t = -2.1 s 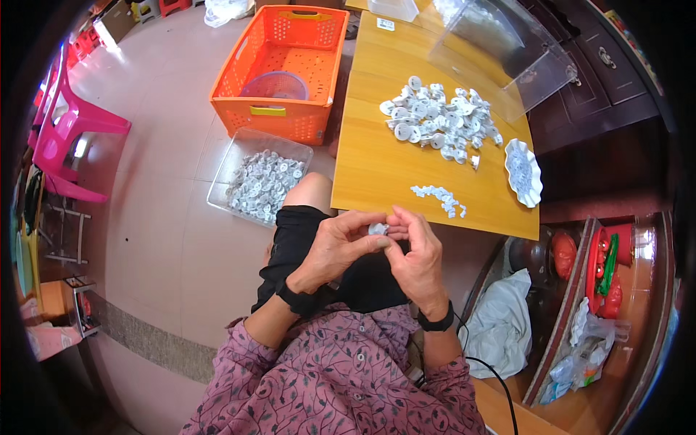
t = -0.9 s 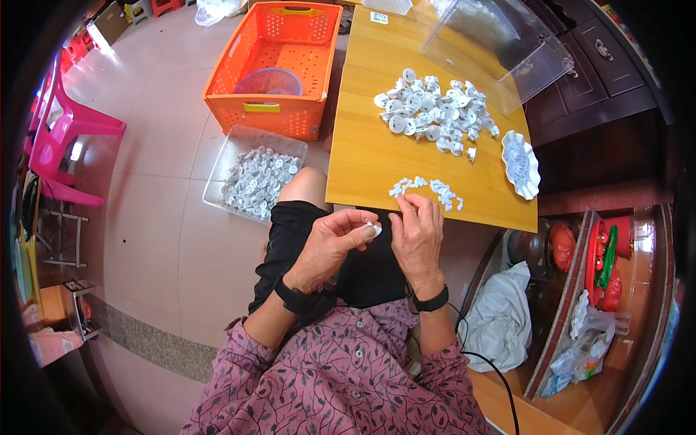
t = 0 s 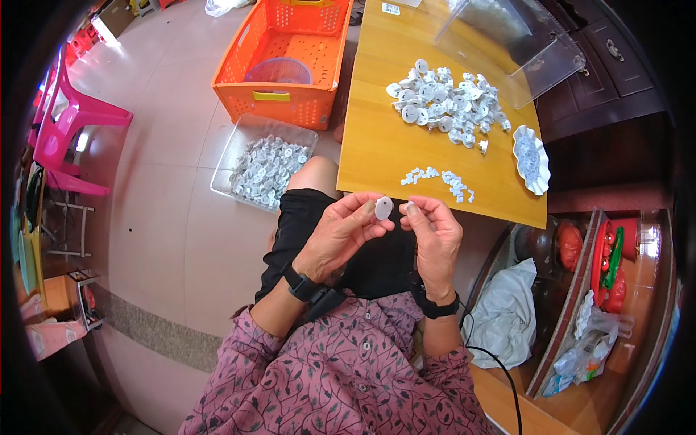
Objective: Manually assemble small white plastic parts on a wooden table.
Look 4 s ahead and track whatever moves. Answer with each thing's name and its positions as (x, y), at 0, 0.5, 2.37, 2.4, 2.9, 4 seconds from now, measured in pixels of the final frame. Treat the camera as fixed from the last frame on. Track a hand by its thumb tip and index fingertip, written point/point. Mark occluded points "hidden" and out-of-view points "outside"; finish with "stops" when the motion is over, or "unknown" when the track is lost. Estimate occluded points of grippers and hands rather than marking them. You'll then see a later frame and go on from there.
tiny white plastic pin: (410, 203) (397, 210) hidden hidden hidden hidden
right hand: (412, 207)/(411, 199) (398, 214)/(399, 210) stops

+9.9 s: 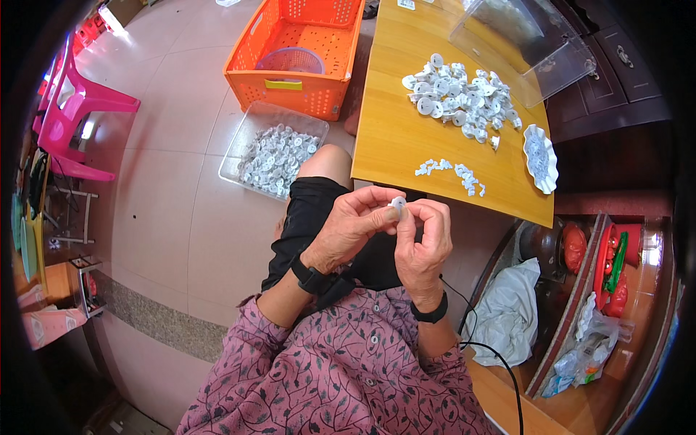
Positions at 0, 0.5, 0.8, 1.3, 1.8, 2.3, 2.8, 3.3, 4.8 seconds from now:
left hand: (391, 210)/(401, 195) (391, 211)/(400, 197) (392, 213)/(402, 201) (389, 213)/(403, 201) (390, 214)/(403, 199) (393, 214)/(404, 199) (394, 218)/(403, 200) (382, 208)/(392, 180) (366, 173)/(372, 156)

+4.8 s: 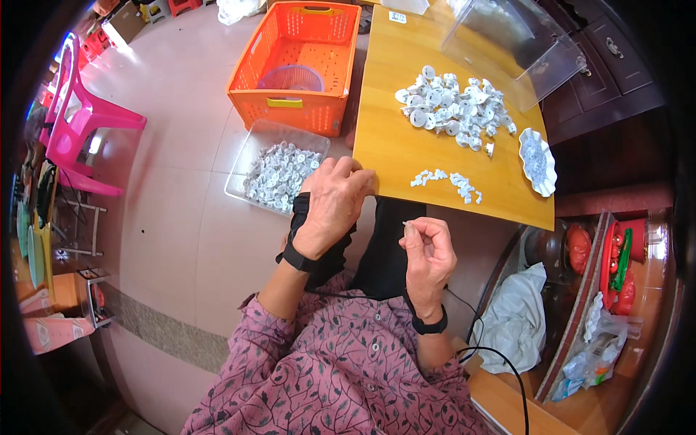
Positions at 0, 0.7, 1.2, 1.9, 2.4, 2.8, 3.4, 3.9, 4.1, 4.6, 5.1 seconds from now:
round white plastic disc part: hidden (398, 207) (409, 219) (406, 224) (404, 226) stops
left hand: (364, 185)/(369, 169) (382, 203)/(401, 191) (395, 219)/(411, 208) (392, 219)/(409, 211) (391, 222)/(408, 213) (393, 224)/(408, 213) (393, 225)/(407, 216) (391, 229)/(407, 215) (391, 231)/(407, 217) (392, 233)/(405, 220) (390, 228)/(404, 220)

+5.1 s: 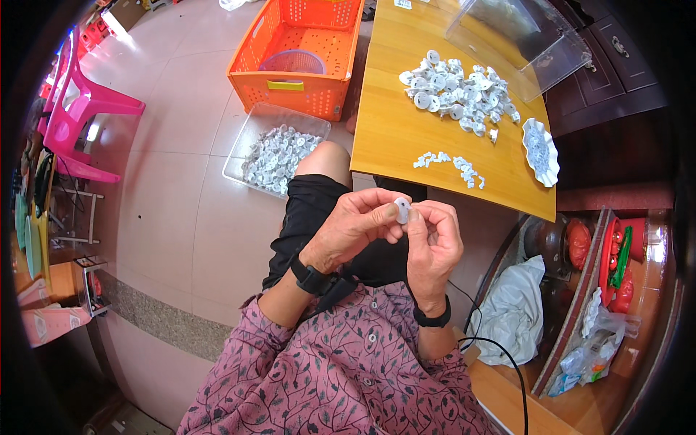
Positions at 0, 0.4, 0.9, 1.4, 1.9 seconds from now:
right hand: (413, 212)/(416, 214) (409, 209)/(417, 210) (412, 208)/(418, 207) (467, 161)/(468, 164) (490, 172)/(490, 173)

